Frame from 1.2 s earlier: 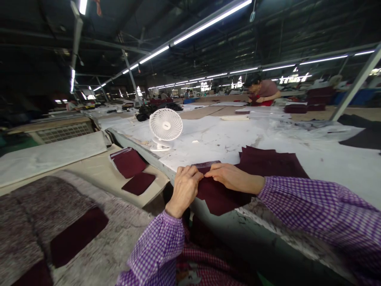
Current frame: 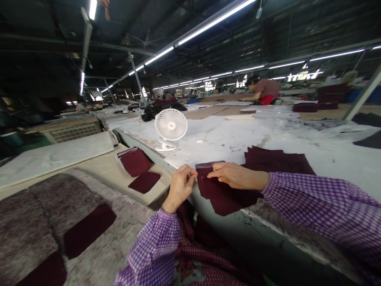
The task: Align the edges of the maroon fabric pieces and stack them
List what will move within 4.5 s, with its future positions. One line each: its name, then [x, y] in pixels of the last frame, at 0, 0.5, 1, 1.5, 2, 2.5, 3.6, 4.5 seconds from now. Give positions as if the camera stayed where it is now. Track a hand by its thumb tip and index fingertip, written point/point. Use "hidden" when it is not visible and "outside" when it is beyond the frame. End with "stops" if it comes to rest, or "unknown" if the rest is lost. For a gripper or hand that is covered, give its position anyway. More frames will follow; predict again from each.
maroon fabric piece: [226, 196] [226, 196] [226, 196] [230, 192] [233, 190] [273, 144] [280, 165] [280, 165]
maroon fabric piece: [205, 168] [205, 168] [205, 168] [205, 168] [205, 168] [205, 168] [225, 178] [264, 129]
left hand: [195, 175]/[198, 177] [200, 175]/[202, 179] [192, 173]/[197, 173] [208, 183]/[204, 173] [200, 176]/[204, 182] [218, 199]/[217, 184] [217, 186]/[224, 180] [224, 184]/[224, 183]
right hand: [218, 179]/[209, 181] [218, 179]/[208, 181] [220, 177]/[200, 181] [218, 174]/[216, 175] [215, 171]/[222, 177] [287, 126]/[281, 132] [221, 165]/[223, 170] [251, 124]/[247, 132]

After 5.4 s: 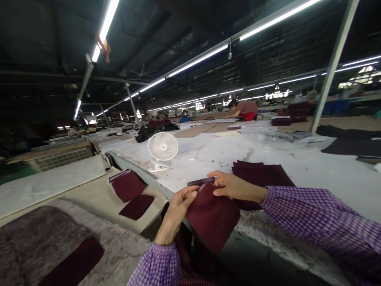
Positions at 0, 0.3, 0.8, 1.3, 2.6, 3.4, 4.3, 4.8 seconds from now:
maroon fabric piece: [213, 214] [216, 215] [222, 212] [223, 211] [214, 214] [205, 218] [242, 182] [257, 172]
maroon fabric piece: [198, 183] [198, 183] [198, 183] [198, 183] [198, 183] [198, 183] [198, 183] [204, 189]
left hand: [200, 193]/[201, 188] [208, 187]/[210, 185] [212, 187]/[215, 189] [213, 188]/[217, 191] [202, 195]/[207, 197] [191, 202]/[194, 205] [196, 205]/[201, 201] [192, 194]/[193, 205]
right hand: [215, 194]/[207, 179] [218, 194]/[211, 182] [224, 190]/[221, 193] [225, 187]/[222, 189] [224, 189]/[208, 193] [218, 192]/[195, 200] [240, 171]/[244, 173] [214, 195]/[209, 188]

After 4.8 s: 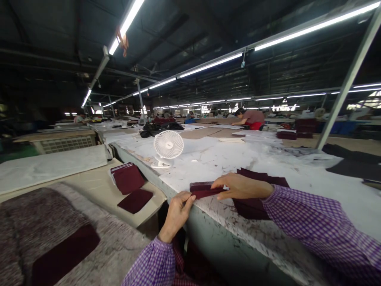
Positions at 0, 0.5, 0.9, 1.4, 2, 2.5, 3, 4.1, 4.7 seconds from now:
maroon fabric piece: [207, 191] [215, 198] [195, 178] [197, 177] [201, 178] [188, 186] [187, 192] [190, 190] [198, 191]
left hand: [194, 195]/[194, 205] [216, 200]/[211, 188] [189, 174]/[189, 175] [188, 161]/[186, 166] [205, 203]/[208, 201] [205, 202]/[207, 199] [205, 203]/[208, 196] stops
right hand: [217, 198]/[212, 191] [213, 188]/[216, 193] [214, 207]/[211, 202] [210, 186]/[213, 172] [206, 174]/[200, 164] [196, 185]/[176, 179] [185, 186]/[186, 186] [174, 183]/[183, 187] [186, 197]/[185, 195]

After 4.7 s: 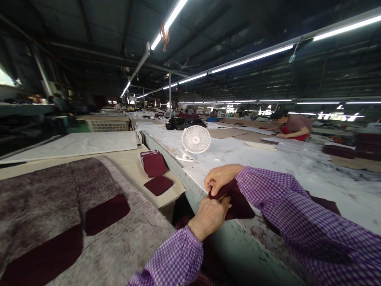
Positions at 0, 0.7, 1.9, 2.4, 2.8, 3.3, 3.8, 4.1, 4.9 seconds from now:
maroon fabric piece: [225, 191] [226, 185] [242, 172] [246, 188] [249, 199] [252, 210] [268, 192] [261, 181] [239, 216]
maroon fabric piece: [240, 207] [240, 207] [224, 214] [176, 181] [239, 191] [223, 192] [236, 197] [230, 186] [230, 186]
left hand: [230, 205]/[231, 198] [231, 205]/[232, 199] [219, 176]/[217, 181] [184, 171]/[183, 175] [232, 177]/[230, 181] [218, 178]/[212, 172] [230, 189]/[232, 184] [223, 162]/[234, 181] [238, 188]/[236, 187]
right hand: [212, 194]/[210, 192] [227, 171]/[230, 172] [248, 149]/[244, 152] unknown

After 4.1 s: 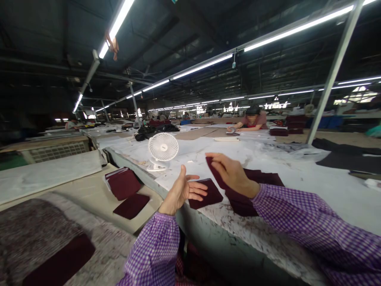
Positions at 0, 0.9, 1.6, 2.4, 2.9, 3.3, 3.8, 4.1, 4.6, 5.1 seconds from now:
maroon fabric piece: [219, 173] [208, 211] [214, 214] [215, 214] [211, 213] [210, 213] [208, 214] [210, 212] [239, 186] [261, 186]
maroon fabric piece: [207, 194] [207, 194] [207, 194] [207, 194] [207, 194] [207, 194] [207, 194] [207, 194] [202, 192] [212, 213]
left hand: [187, 164]/[202, 178] [204, 185]/[204, 184] [210, 189]/[214, 190] [212, 189]/[215, 192] [195, 195]/[199, 197] [192, 195]/[196, 199] [181, 194]/[188, 195] [188, 196]/[192, 187] [198, 210]/[197, 196] [201, 231]/[205, 236]
right hand: [214, 162]/[210, 162] [214, 199]/[207, 186] [221, 191]/[218, 193] [222, 192]/[216, 193] [224, 193]/[211, 192] [215, 192]/[198, 194] [208, 190]/[189, 196] [204, 193]/[193, 189] [232, 168]/[236, 173] [218, 201]/[211, 200]

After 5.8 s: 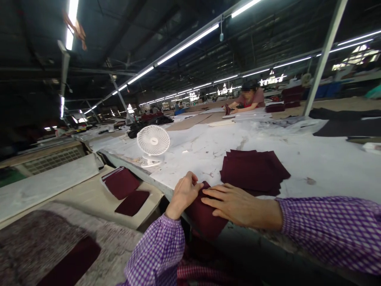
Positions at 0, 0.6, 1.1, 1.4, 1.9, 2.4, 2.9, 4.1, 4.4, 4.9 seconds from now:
maroon fabric piece: [206, 214] [212, 207] [213, 207] [214, 206] [213, 207] [205, 207] [209, 201] [203, 200] [204, 200] [199, 199]
left hand: [201, 184]/[198, 182] [205, 181]/[209, 181] [209, 181]/[212, 185] [208, 183]/[212, 186] [209, 181]/[212, 183] [199, 181]/[202, 185] [209, 178]/[210, 182] [191, 182]/[196, 185] [188, 183]/[195, 185] [186, 183]/[193, 185]
right hand: [213, 213]/[202, 201] [218, 192]/[215, 186] [218, 194]/[215, 187] [221, 183]/[214, 176] [221, 186]/[212, 180] [221, 181]/[209, 175] [225, 183]/[212, 179] [222, 171]/[207, 170] [217, 181]/[206, 180] [212, 172]/[198, 171]

